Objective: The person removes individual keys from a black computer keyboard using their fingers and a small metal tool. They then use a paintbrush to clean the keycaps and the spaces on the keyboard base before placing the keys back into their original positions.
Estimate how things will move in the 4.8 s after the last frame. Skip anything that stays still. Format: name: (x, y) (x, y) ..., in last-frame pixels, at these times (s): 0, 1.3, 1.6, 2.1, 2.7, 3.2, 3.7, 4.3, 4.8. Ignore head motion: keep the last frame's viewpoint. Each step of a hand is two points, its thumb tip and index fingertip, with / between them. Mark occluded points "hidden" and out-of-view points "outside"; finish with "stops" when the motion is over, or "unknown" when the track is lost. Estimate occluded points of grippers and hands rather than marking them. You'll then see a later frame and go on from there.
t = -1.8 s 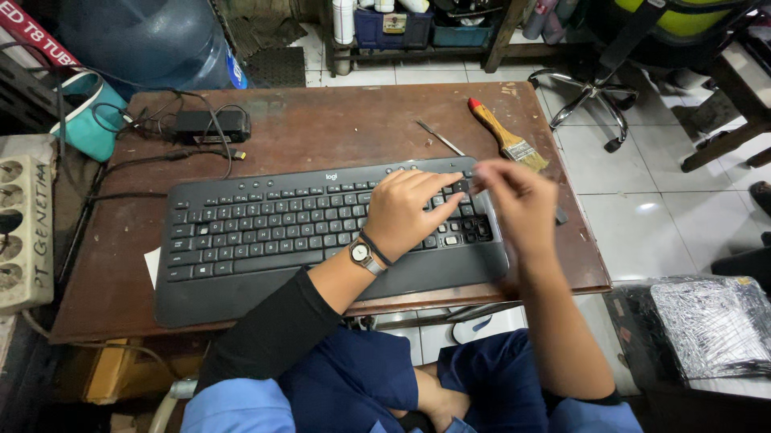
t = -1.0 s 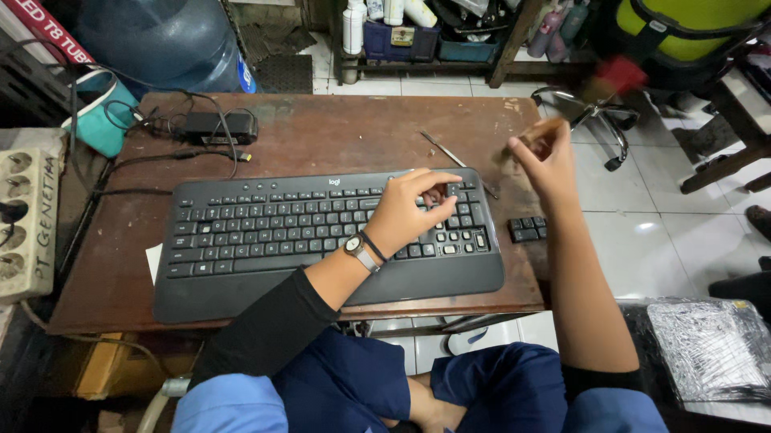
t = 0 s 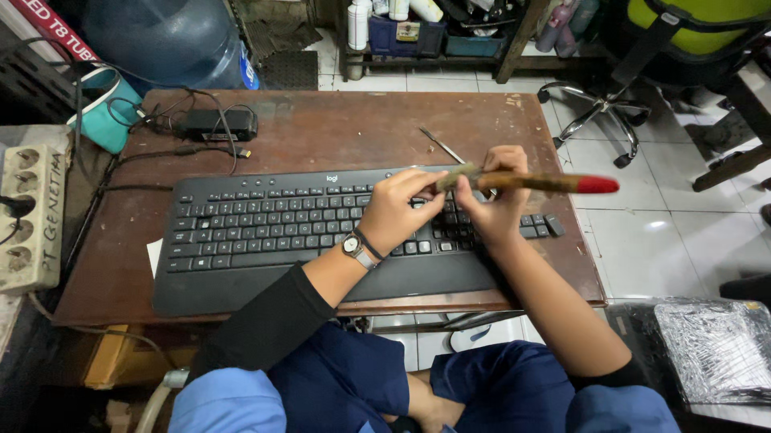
wooden paintbrush with red tip: (523, 182) (536, 194) (508, 214) (502, 204) (520, 178) (528, 179) (529, 185) (528, 193) (536, 118)
small black square keycap: hidden (439, 188) (439, 186) (440, 184) (441, 181) (439, 178) (436, 174) (437, 169) (428, 164)
left hand: (441, 195)/(448, 174) (439, 194)/(446, 179) (439, 195)/(447, 181) (442, 198)/(448, 178) (443, 192)/(442, 173) (441, 194)/(443, 179) (442, 182)/(440, 157) (432, 170)/(440, 159) (428, 171)/(431, 148)
right hand: (457, 175)/(491, 175) (471, 179)/(506, 179) (447, 200)/(480, 190) (450, 188)/(481, 184) (467, 169)/(496, 165) (455, 184)/(488, 175) (461, 183)/(495, 177) (461, 189)/(494, 174) (509, 154)/(541, 130)

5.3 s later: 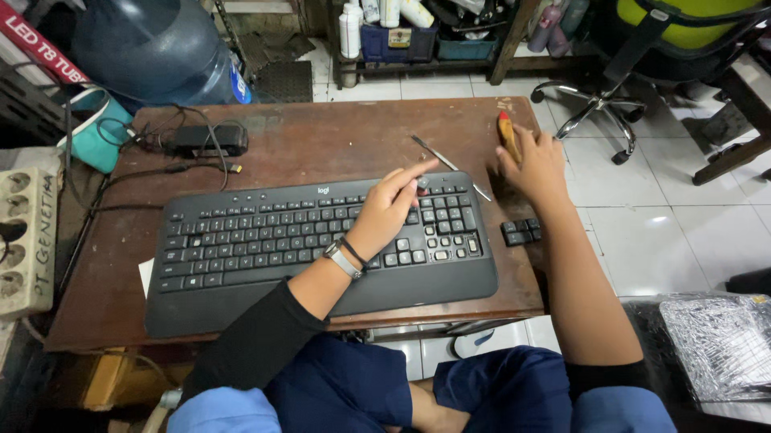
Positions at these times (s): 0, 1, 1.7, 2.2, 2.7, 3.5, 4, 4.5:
small black square keycap: (423, 183) (432, 214) (432, 225) (433, 226) (432, 227) hidden hidden hidden
left hand: (412, 184)/(430, 162) (427, 222)/(427, 210) (428, 236)/(425, 223) (429, 232)/(430, 218) (420, 226)/(424, 224) (424, 229)/(427, 229) (425, 232)/(419, 236) (426, 231)/(420, 236)
right hand: (499, 153)/(517, 126) (438, 223)/(435, 208) (440, 236)/(438, 218) (440, 234)/(441, 220) (439, 235)/(444, 224) (438, 219)/(446, 220) (428, 217)/(430, 225) (428, 214)/(427, 223)

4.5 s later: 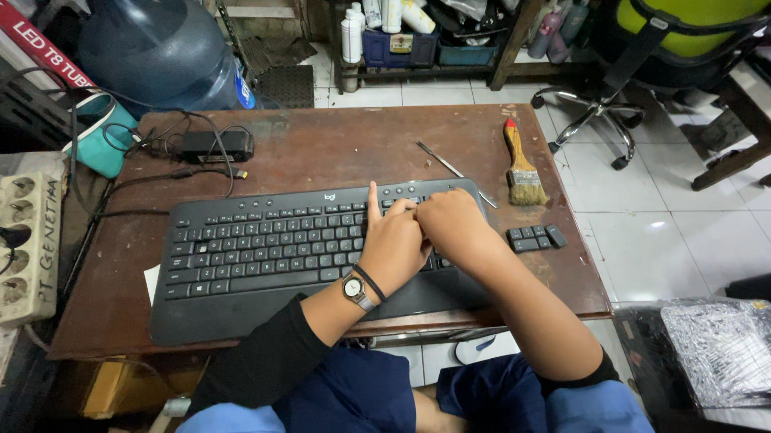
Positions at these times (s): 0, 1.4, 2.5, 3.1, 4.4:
wooden paintbrush with red tip: (519, 164) (519, 164) (519, 164) (554, 111) (542, 184)
long black keycap: (555, 236) hidden (461, 214) (448, 210) (436, 208)
left hand: (431, 238)/(425, 242) (439, 237)/(440, 233) (466, 236)/(470, 190) (461, 232)/(456, 190) (431, 202)/(450, 187)
right hand: (433, 221)/(432, 229) (545, 204)/(552, 200) (473, 248)/(477, 199) (525, 139)/(550, 133) (482, 181)/(496, 161)

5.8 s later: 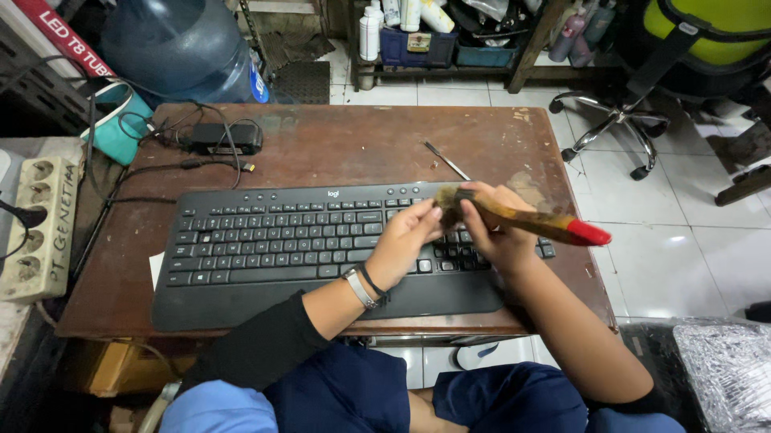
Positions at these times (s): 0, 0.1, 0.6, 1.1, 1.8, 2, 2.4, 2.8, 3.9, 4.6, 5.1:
wooden paintbrush with red tip: (518, 216) (517, 223) (529, 201) (515, 200) (530, 200) (530, 243) (538, 242) (548, 234) (527, 172) (516, 176) (516, 176)
long black keycap: hidden hidden (430, 196) (427, 192) (435, 199) (429, 202) (435, 207) (437, 211) (436, 212) (480, 241) (493, 268)
left hand: (443, 207)/(453, 190) (436, 207)/(446, 188) (432, 199)/(448, 183) (421, 188)/(442, 170) (439, 203)/(450, 186) (444, 212)/(437, 192) (445, 215)/(443, 192) (442, 214)/(447, 194) (425, 200)/(448, 198) (463, 242)/(471, 206) (491, 304)/(481, 261)
right hand: (461, 203)/(459, 186) (454, 210)/(453, 193) (460, 204)/(457, 192) (458, 211)/(454, 202) (482, 176)/(494, 178) (465, 218)/(483, 226) (473, 217)/(480, 215) (482, 205)/(490, 206) (516, 178)/(535, 165) (482, 251)/(485, 225) (489, 274)/(486, 252)

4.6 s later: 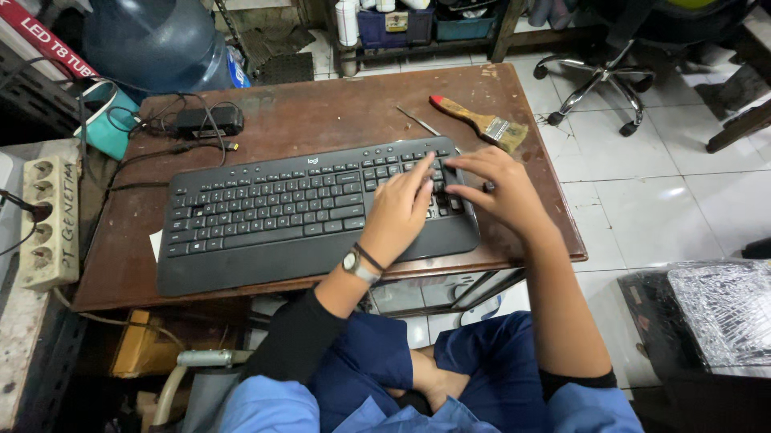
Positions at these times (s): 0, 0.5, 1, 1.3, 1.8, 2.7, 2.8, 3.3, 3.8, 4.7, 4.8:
wooden paintbrush with red tip: (481, 123) (481, 123) (481, 123) (481, 123) (481, 123) (481, 123) (481, 123) (481, 123) (481, 123) (471, 113) (475, 100)
long black keycap: (438, 174) (458, 200) stops
small black square keycap: (513, 180) (513, 180) (513, 180) (513, 180) (513, 180) (513, 180) (513, 180) (513, 180) (515, 176) (421, 116) (419, 116)
left hand: (429, 183)/(434, 150) (460, 238)/(448, 200) (461, 240)/(442, 199) (460, 239)/(442, 199) (459, 239)/(445, 200) (461, 240)/(448, 200) (461, 240)/(448, 200) (456, 238)/(448, 198) (412, 186)/(412, 147) (425, 126)/(426, 107) (423, 126)/(425, 105)
right hand: (447, 190)/(447, 164) (459, 213)/(454, 193) (458, 212)/(449, 196) (456, 212)/(447, 196) (456, 213)/(447, 200) (483, 224)/(459, 210) (486, 221)/(463, 207) (528, 192)/(515, 164) (517, 173)/(524, 170) (481, 132)/(484, 115) (476, 124)/(491, 112)

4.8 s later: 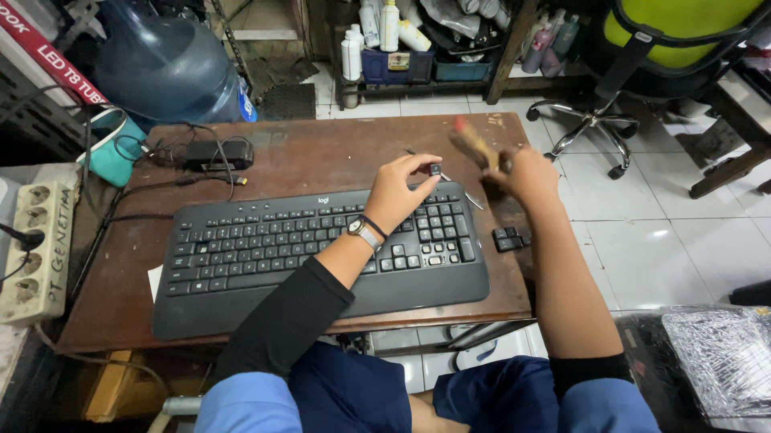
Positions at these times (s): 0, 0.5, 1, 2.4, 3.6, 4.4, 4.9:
wooden paintbrush with red tip: (484, 152) (498, 154) (531, 156) (507, 184) (534, 155) (528, 173) (527, 177)
small black square keycap: (434, 168) (435, 167) (449, 176) (430, 179) (439, 175) (436, 178) (435, 180)
right hand: (486, 175)/(499, 163) (460, 152)/(483, 146) (492, 149)/(509, 148) (460, 175)/(483, 170) (488, 151)/(502, 155) (472, 170)/(492, 163) (469, 175)/(490, 170)

